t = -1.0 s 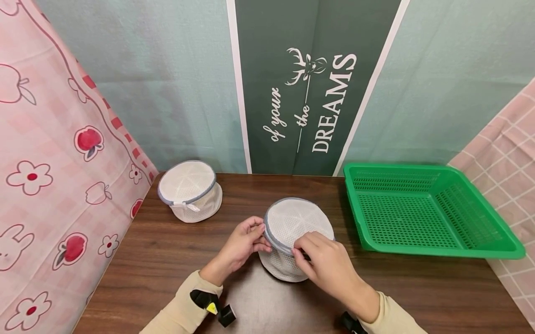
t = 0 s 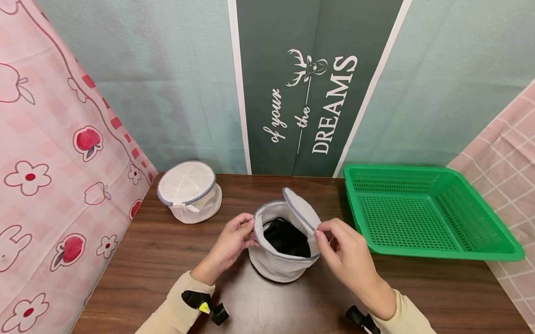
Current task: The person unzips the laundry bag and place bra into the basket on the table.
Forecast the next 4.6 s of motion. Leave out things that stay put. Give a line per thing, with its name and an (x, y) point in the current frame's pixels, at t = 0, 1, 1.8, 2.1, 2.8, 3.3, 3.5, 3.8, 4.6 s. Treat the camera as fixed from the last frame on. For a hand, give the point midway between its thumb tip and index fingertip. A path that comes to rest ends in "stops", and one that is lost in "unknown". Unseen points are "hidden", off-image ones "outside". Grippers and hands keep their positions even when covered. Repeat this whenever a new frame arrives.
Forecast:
white mesh laundry bag with blue trim: (284, 240) (267, 239) (262, 239) stops
left hand: (261, 225) (240, 220) (237, 220) (236, 220) (239, 219) stops
right hand: (324, 236) (346, 231) (356, 256) (356, 263) (346, 279) (344, 277) (344, 272) (337, 258) (317, 236)

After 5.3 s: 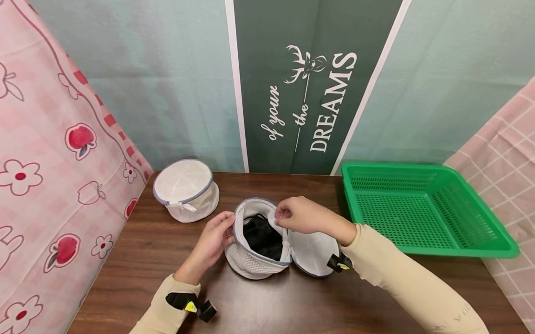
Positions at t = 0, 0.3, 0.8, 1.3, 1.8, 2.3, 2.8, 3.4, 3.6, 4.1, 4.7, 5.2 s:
white mesh laundry bag with blue trim: (260, 238) (259, 238) (259, 238) (259, 239) (260, 242) (261, 243) (261, 243) (260, 243) (259, 243) (259, 242) (257, 246) (257, 250)
black bra: (262, 237) (262, 237) (262, 237) (262, 237) (265, 240) (266, 242) (266, 243) (264, 240) (264, 239) (266, 235) (270, 231) (276, 225)
right hand: (282, 224) (266, 220) (265, 228) (264, 231) (265, 231) (265, 234) (263, 230) (262, 225) (263, 224) (268, 219) (275, 213) (286, 205)

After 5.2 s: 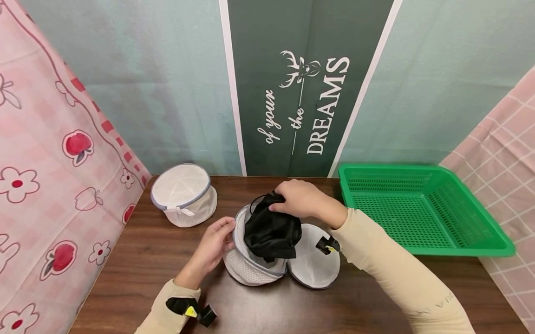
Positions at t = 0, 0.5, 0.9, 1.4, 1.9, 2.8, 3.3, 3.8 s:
black bra: (273, 229) (287, 217) (306, 207) (345, 191) (374, 175) (388, 196) (380, 200) (375, 204)
right hand: (283, 209) (303, 197) (325, 189) (369, 174) (397, 163) (417, 186) (409, 193) (398, 206)

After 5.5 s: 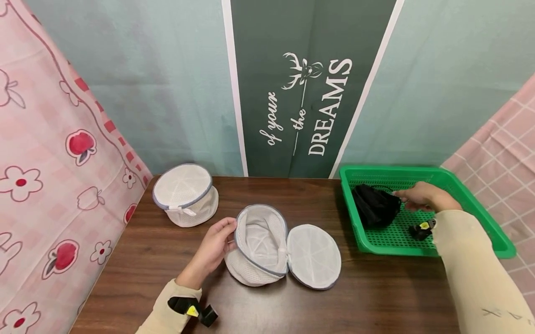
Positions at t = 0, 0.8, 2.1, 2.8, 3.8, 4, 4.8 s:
white mesh laundry bag with blue trim: (259, 246) (259, 247) (258, 248) (260, 247) (263, 242) (264, 237) (268, 219)
left hand: (242, 227) (243, 227) (243, 228) (245, 237) (250, 237) (251, 233) (253, 216)
right hand: (406, 200) (385, 193) (302, 273) (292, 280) (293, 269) (294, 263) (296, 237)

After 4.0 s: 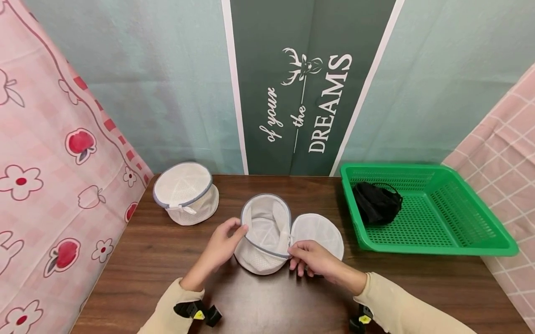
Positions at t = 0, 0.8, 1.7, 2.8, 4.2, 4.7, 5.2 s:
white mesh laundry bag with blue trim: (265, 234) (268, 216) (270, 209) stops
white mesh laundry bag with blue trim: (186, 193) (186, 193) (186, 193) (186, 193) (187, 194) (188, 200) (193, 217)
left hand: (252, 230) (254, 213) (255, 206) (169, 179) (160, 199) (156, 203) (161, 218)
right hand: (294, 260) (297, 234) (298, 223) stops

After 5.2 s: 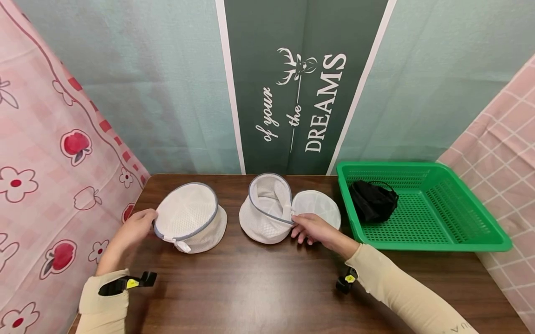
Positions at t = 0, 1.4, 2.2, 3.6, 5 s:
white mesh laundry bag with blue trim: (191, 217) (217, 254) (242, 267) (267, 257) (266, 256)
left hand: (159, 219) (186, 252) (210, 268) (237, 258) (242, 287)
right hand: (297, 225) (291, 244) (283, 269) (306, 257) (285, 297)

